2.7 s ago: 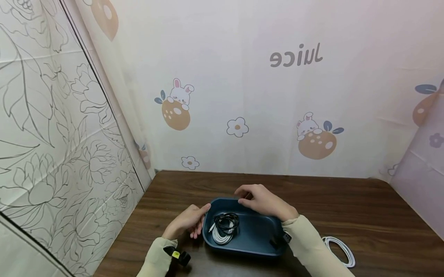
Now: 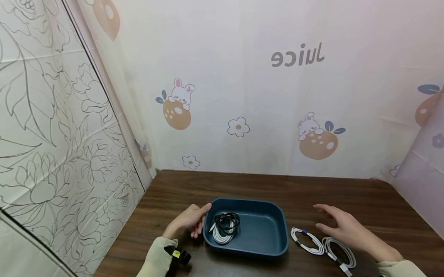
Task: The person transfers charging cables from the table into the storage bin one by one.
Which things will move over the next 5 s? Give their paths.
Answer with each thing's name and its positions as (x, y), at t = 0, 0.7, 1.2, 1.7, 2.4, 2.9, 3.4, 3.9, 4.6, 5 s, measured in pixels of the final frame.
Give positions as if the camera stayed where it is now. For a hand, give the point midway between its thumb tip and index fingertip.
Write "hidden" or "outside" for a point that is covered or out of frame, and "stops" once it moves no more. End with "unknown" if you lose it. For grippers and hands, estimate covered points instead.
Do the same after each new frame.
coiled white USB cable with black tie: (339, 253) (339, 253) (339, 253) (339, 253) (338, 249) (336, 238) (328, 228) (321, 221) (309, 213) (301, 210)
right hand: (321, 217) (331, 230) (338, 240) (339, 242) (341, 238) (339, 229) (331, 218) (325, 213) (314, 204) (307, 201)

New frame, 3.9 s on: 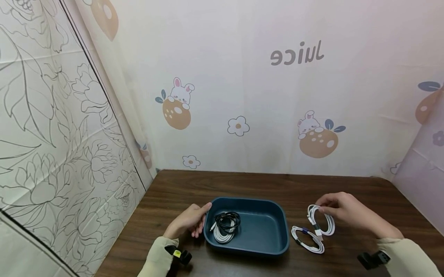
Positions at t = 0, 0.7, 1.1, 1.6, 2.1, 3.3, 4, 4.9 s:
coiled white USB cable with black tie: (321, 220) (309, 212) (301, 208) (292, 206) (281, 206) (256, 210) (250, 212) (248, 217)
right hand: (325, 212) (314, 203) (307, 199) (299, 197) (289, 198) (263, 201) (257, 203) (250, 207)

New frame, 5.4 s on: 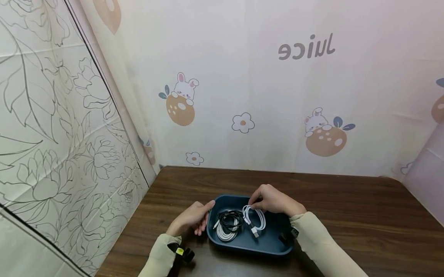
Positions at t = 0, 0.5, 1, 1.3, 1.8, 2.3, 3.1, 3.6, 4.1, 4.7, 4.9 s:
coiled white USB cable with black tie: (254, 219) (255, 222) (252, 225) stops
right hand: (257, 208) (258, 212) (255, 214) (255, 216) (255, 217) (255, 216) (262, 204) (277, 199) (295, 202) (307, 211) (312, 215)

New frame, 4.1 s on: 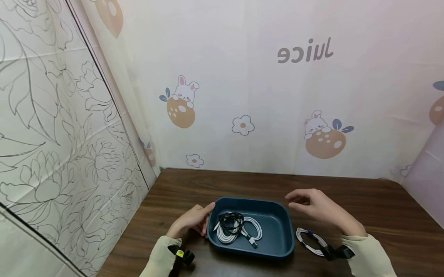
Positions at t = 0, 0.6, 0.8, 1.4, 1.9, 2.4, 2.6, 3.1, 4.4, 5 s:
coiled white cable with blue tie: (312, 242) (312, 242) (312, 242) (312, 242) (312, 242) (312, 242) (312, 240) (314, 241) (314, 237) (316, 226)
right hand: (295, 203) (307, 213) (312, 217) (320, 216) (320, 223) (316, 230) (317, 232) (320, 236) (319, 230) (321, 220)

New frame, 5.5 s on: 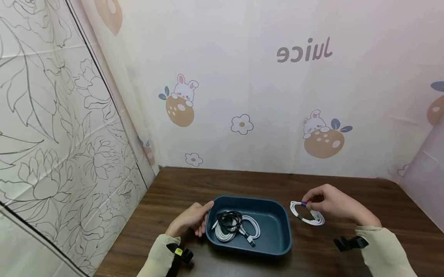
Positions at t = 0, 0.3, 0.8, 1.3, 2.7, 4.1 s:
coiled white cable with blue tie: (307, 213) (301, 209) (287, 206) (273, 203) (243, 209) hidden
right hand: (312, 207) (306, 202) (293, 200) (279, 197) (249, 203) unknown

